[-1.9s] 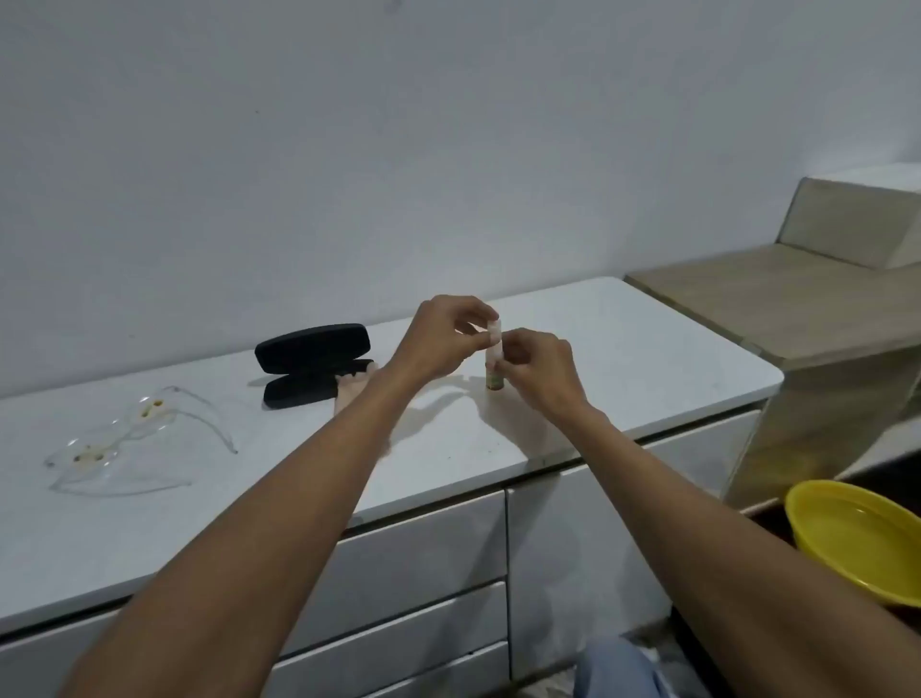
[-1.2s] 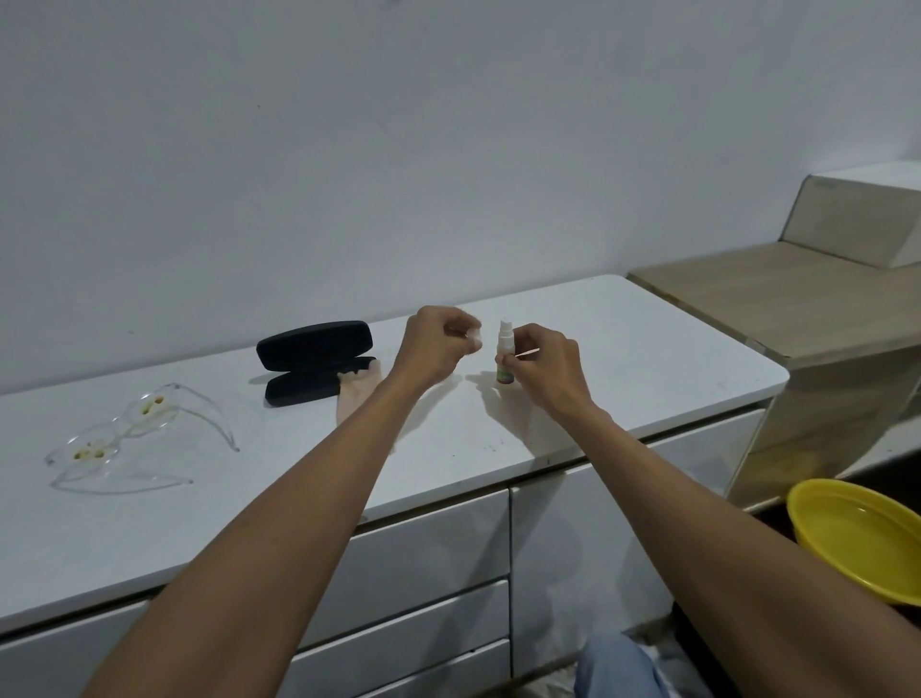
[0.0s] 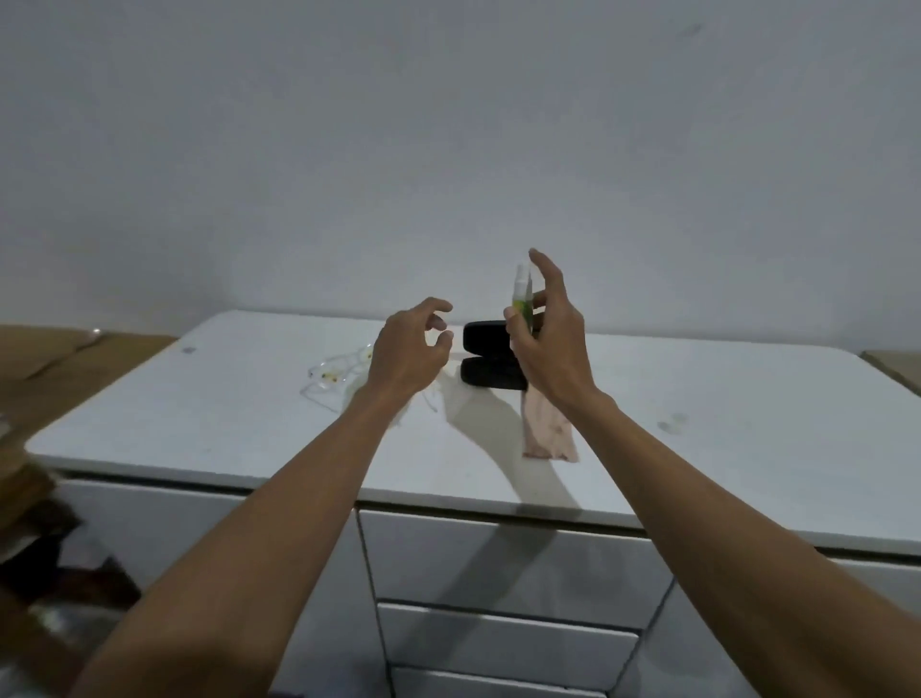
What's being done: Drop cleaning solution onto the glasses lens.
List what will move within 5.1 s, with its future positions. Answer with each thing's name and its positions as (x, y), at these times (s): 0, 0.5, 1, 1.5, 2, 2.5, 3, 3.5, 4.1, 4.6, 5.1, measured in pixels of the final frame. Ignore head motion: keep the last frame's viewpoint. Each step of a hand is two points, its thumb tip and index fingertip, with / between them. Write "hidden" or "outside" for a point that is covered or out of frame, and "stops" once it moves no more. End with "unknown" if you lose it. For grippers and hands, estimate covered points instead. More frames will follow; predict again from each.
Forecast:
small spray bottle with green label: (522, 299) (408, 321) (423, 317) (454, 328) (429, 341) (425, 341) (408, 345) (413, 349) (366, 352) (373, 357) (425, 340)
clear-framed glasses: (343, 371) (343, 371) (348, 365) (353, 344) (361, 335) (362, 337) (367, 336) (373, 336) (373, 338) (377, 337) (344, 305)
left hand: (446, 335)/(450, 312) (285, 391)/(313, 367) (305, 373)/(308, 364) (306, 351)/(303, 344) (310, 343)/(306, 334) (312, 343)/(308, 334) (317, 340)/(312, 333) (320, 338)/(316, 331) (324, 340)/(320, 334) (325, 339)/(320, 333) (285, 313)/(276, 308)
right hand: (517, 307)/(532, 253) (401, 334)/(405, 290) (420, 329)/(425, 281) (454, 337)/(443, 299) (425, 347)/(414, 306) (418, 336)/(412, 304) (404, 337)/(391, 307) (413, 339)/(401, 321) (359, 345)/(347, 314) (369, 346)/(361, 327) (429, 322)/(418, 304)

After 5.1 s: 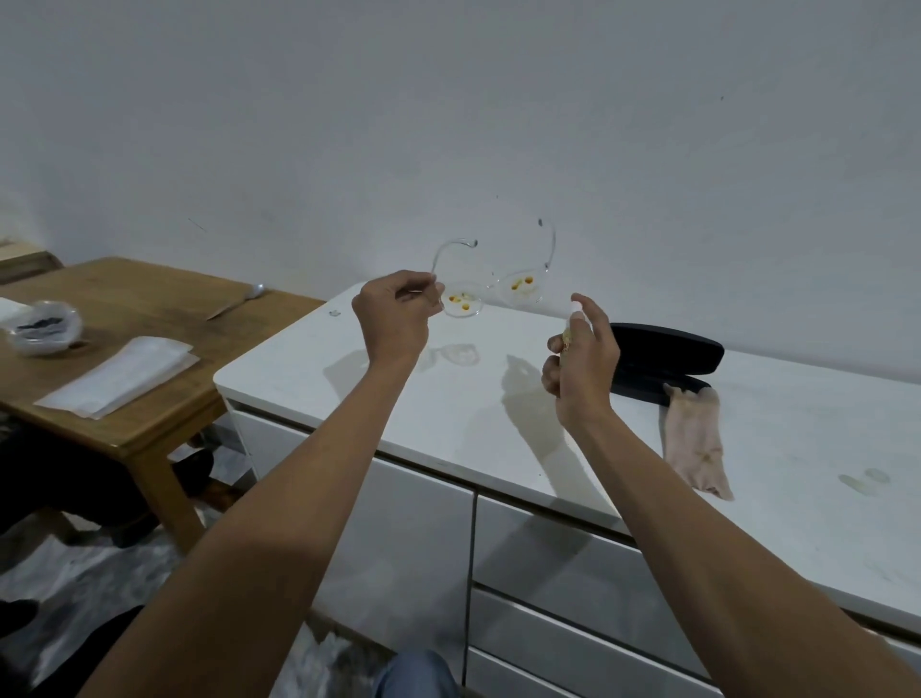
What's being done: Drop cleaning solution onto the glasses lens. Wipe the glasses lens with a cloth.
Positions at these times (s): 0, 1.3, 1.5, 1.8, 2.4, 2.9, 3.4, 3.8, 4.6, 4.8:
small spray bottle with green label: (573, 335) (515, 332) (515, 337) (530, 341) (807, 329) outside outside stops
clear-framed glasses: (491, 289) (525, 291) (524, 290) (523, 293) (641, 321) (745, 356) (683, 344) (632, 342) (620, 348) (625, 345)
peach cleaning cloth: (695, 440) (695, 440) (695, 440) (695, 440) (695, 440) (695, 440) (695, 440) (693, 437) (682, 389) (664, 377)
left hand: (439, 290)/(431, 284) (466, 284)/(459, 276) (465, 284)/(458, 277) (465, 287)/(458, 280) (583, 309)/(577, 302) (676, 338)/(677, 329) (624, 330)/(626, 320) (580, 326)/(576, 318) (569, 332)/(569, 328) (573, 333)/(574, 328)
right hand: (580, 318)/(569, 296) (512, 312)/(506, 311) (512, 312)/(507, 317) (534, 325)/(523, 306) (783, 327)/(801, 313) outside (791, 402)/(783, 372) (698, 459)/(674, 439) (692, 370)/(687, 369) (685, 356)/(675, 357)

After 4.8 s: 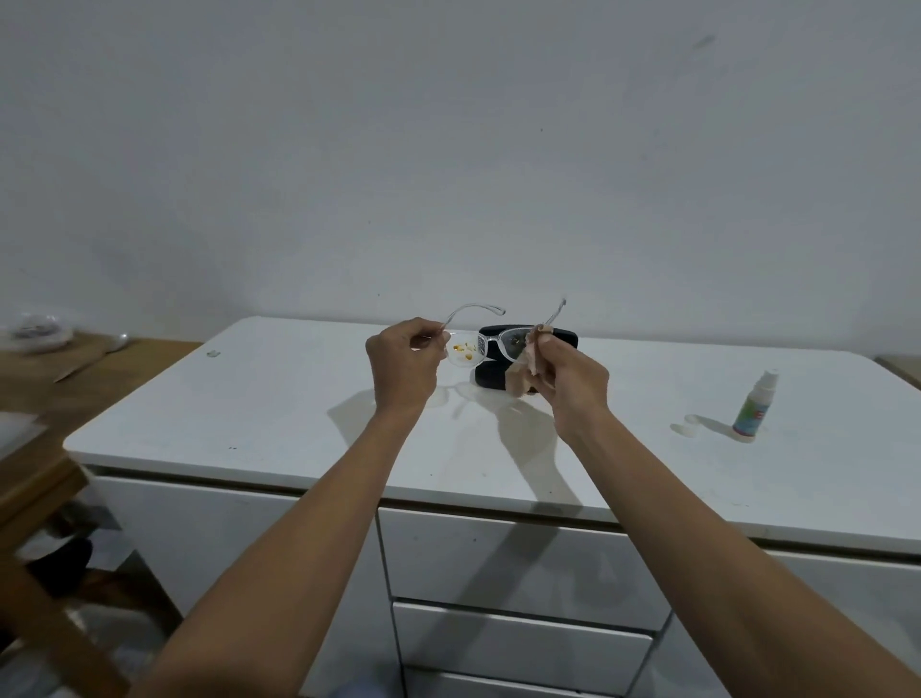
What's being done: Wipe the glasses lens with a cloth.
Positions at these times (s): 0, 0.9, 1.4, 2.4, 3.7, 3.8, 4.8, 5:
clear-framed glasses: (489, 344) (514, 323) (499, 338) (503, 326) (521, 318) (526, 313) (494, 331) (503, 313)
peach cleaning cloth: (524, 367) (527, 328) (518, 353) (516, 340) (540, 325) (539, 313) (518, 345) (520, 312)
left hand: (444, 340)/(444, 335) (461, 321)/(462, 318) (449, 329)/(447, 322) (451, 317)/(451, 313) (466, 314)/(468, 313) (468, 311)/(470, 310) (442, 321)/(444, 317) (445, 315)/(451, 307)
right hand: (537, 347)/(529, 349) (530, 309)/(533, 306) (534, 344)/(532, 340) (526, 333)/(535, 331) (557, 312)/(543, 319) (558, 299)/(547, 295) (530, 335)/(526, 341) (538, 303)/(528, 300)

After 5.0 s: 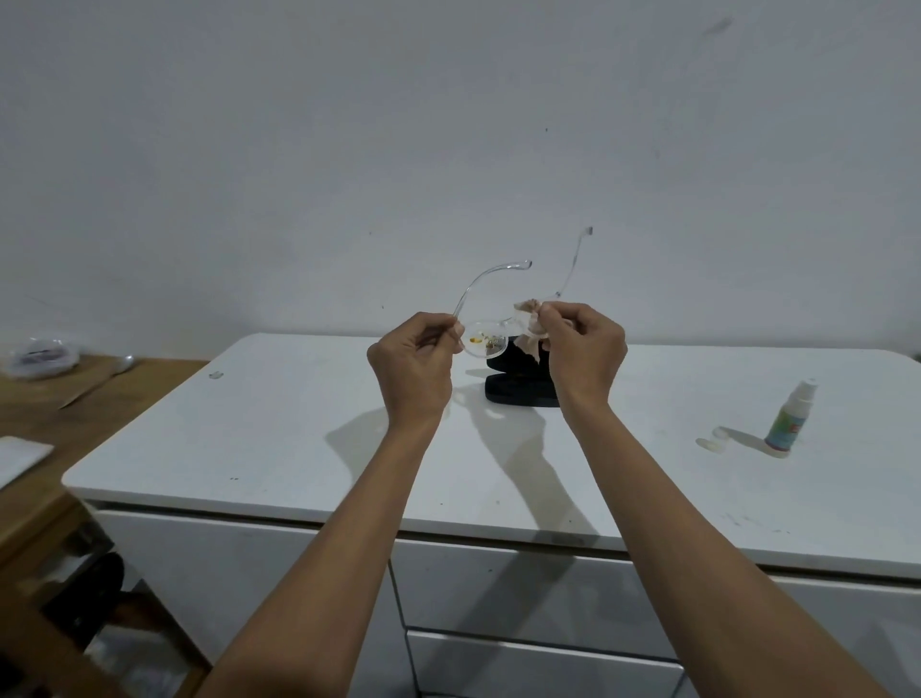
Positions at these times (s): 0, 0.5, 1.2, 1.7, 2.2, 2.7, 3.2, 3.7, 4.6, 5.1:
clear-framed glasses: (512, 330) (488, 334) (485, 326) (495, 312) (492, 322) (502, 320) (499, 316) (499, 306) (493, 299) (487, 320)
peach cleaning cloth: (531, 327) (507, 351) (470, 351) (459, 342) (459, 347) (468, 348) (471, 354) (471, 341) (474, 334) (466, 363)
left hand: (451, 332)/(457, 325) (434, 323)/(435, 318) (435, 320)/(436, 318) (441, 319)/(439, 317) (438, 325)/(437, 323) (448, 328)/(451, 326) (446, 329)/(447, 327) (447, 325)/(449, 324) (447, 319)/(449, 327) (446, 330)/(441, 332)
right hand: (550, 316)/(539, 313) (518, 335)/(510, 338) (485, 341)/(473, 342) (471, 318)/(469, 316) (476, 338)/(466, 331) (467, 338)/(467, 334) (484, 332)/(480, 327) (466, 327)/(467, 325) (471, 323)/(460, 314) (464, 341)/(451, 354)

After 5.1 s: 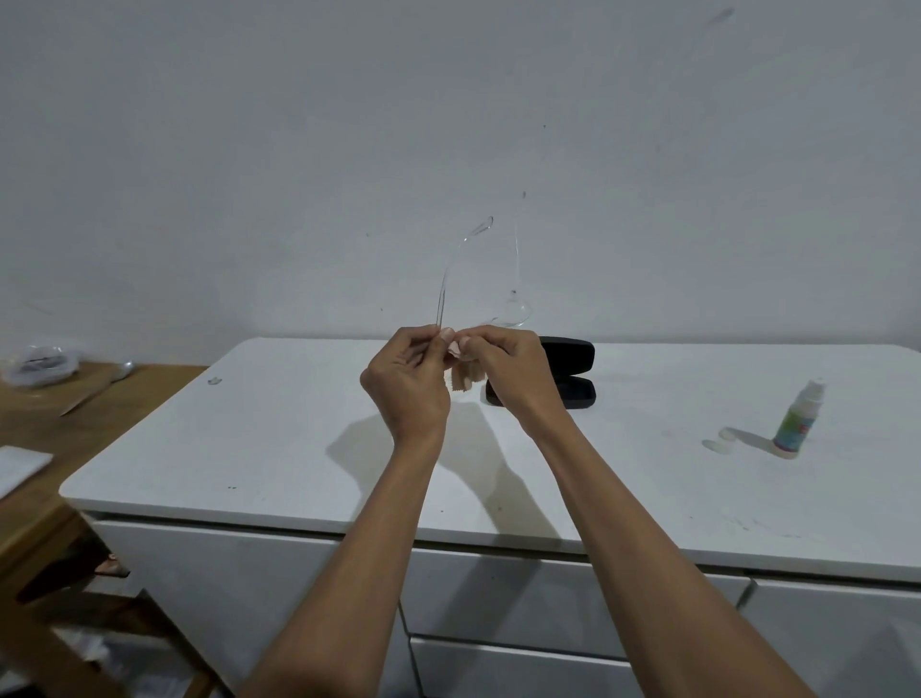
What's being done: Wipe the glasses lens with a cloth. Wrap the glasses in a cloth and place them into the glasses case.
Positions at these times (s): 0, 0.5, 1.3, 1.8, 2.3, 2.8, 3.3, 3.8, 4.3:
clear-framed glasses: (486, 322) (511, 313) (502, 304) (464, 326) (355, 360) (334, 393) stops
peach cleaning cloth: (465, 367) (481, 358) (467, 359) (456, 377) (496, 365) (473, 369) (487, 356) (558, 324) (581, 353)
left hand: (444, 333)/(439, 336) (457, 331)/(456, 330) (446, 329)/(444, 325) (412, 340)/(414, 340) (307, 377)/(307, 374) (283, 412)/(293, 407) (280, 424)/(284, 368) (554, 323)/(544, 323) (586, 325)/(577, 335)
right hand: (463, 345)/(450, 358) (491, 332)/(483, 325) (471, 339)/(461, 345) (466, 349)/(455, 354) (509, 347)/(498, 346) (477, 357)/(472, 350) (479, 335)/(472, 344) (562, 283)/(547, 306) (590, 285)/(585, 341)

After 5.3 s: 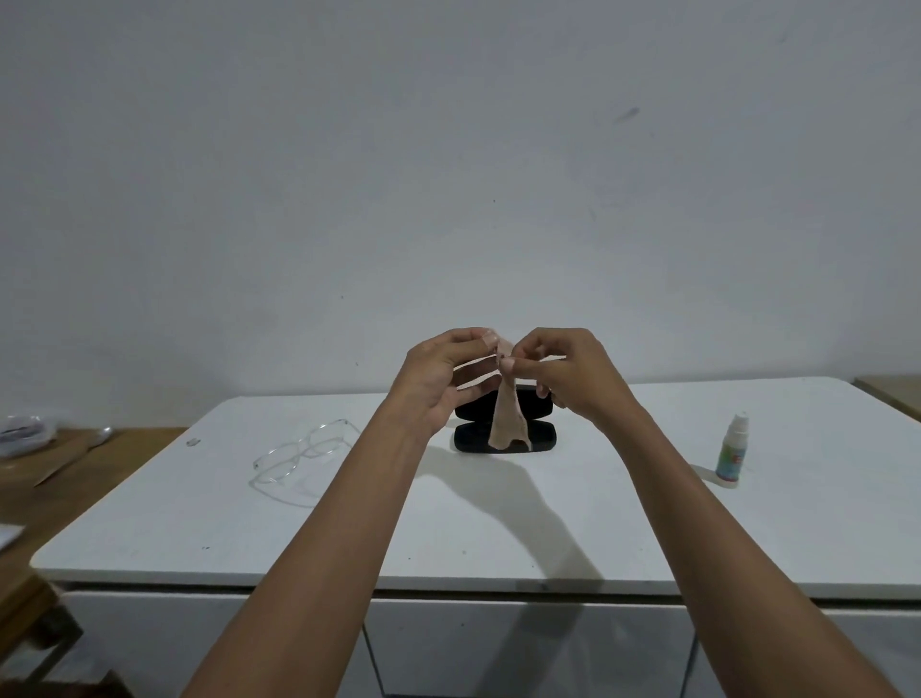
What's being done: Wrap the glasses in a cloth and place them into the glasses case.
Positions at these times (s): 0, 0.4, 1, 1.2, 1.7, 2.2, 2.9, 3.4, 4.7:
peach cleaning cloth: (508, 400) (525, 415) (533, 405) (527, 406) (522, 392) (509, 405) (498, 393) (505, 482) (513, 510)
left hand: (500, 345)/(496, 341) (504, 342)/(501, 340) (491, 357)/(492, 334) (494, 354)/(488, 341) (472, 379)/(472, 359) (456, 369)/(468, 366) (452, 363)/(457, 358) (451, 523)/(463, 520) (502, 514)/(481, 472)
right hand: (504, 362)/(516, 369) (500, 352)/(504, 346) (522, 351)/(516, 339) (525, 351)/(518, 360) (527, 352)/(534, 344) (541, 366)/(539, 367) (543, 354)/(539, 354) (565, 505)/(556, 503) (553, 496)/(543, 454)

